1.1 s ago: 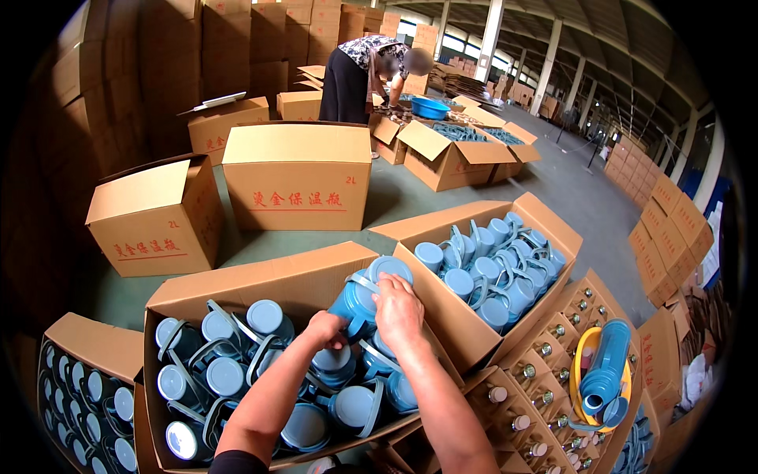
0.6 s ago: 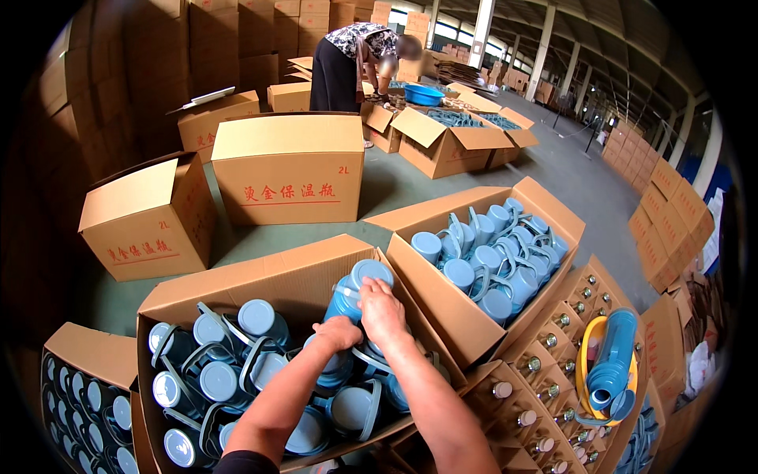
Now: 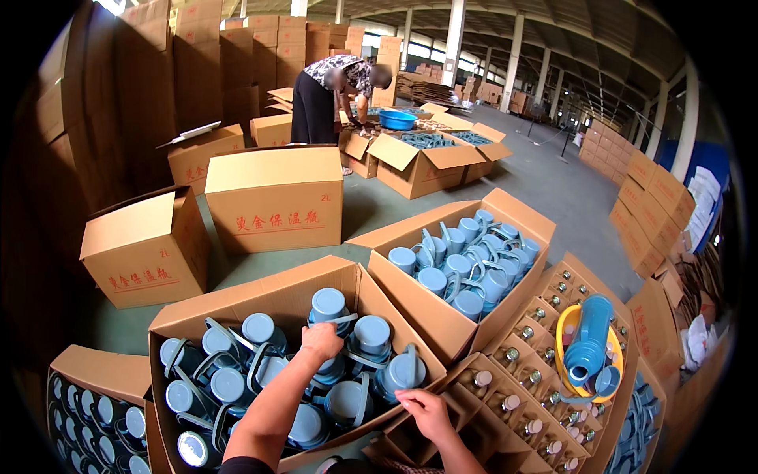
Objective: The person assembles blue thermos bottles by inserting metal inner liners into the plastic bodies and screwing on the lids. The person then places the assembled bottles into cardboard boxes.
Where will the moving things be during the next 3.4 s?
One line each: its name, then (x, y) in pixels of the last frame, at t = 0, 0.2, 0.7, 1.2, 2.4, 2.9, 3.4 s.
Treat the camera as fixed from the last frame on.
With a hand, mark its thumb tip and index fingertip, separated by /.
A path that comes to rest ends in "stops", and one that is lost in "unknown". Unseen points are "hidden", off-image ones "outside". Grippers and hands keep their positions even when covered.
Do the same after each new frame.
left hand: (335, 341)/(335, 334) (357, 363)/(355, 353) outside outside outside stops
right hand: (403, 402)/(399, 397) (407, 431)/(403, 425) outside outside outside outside outside

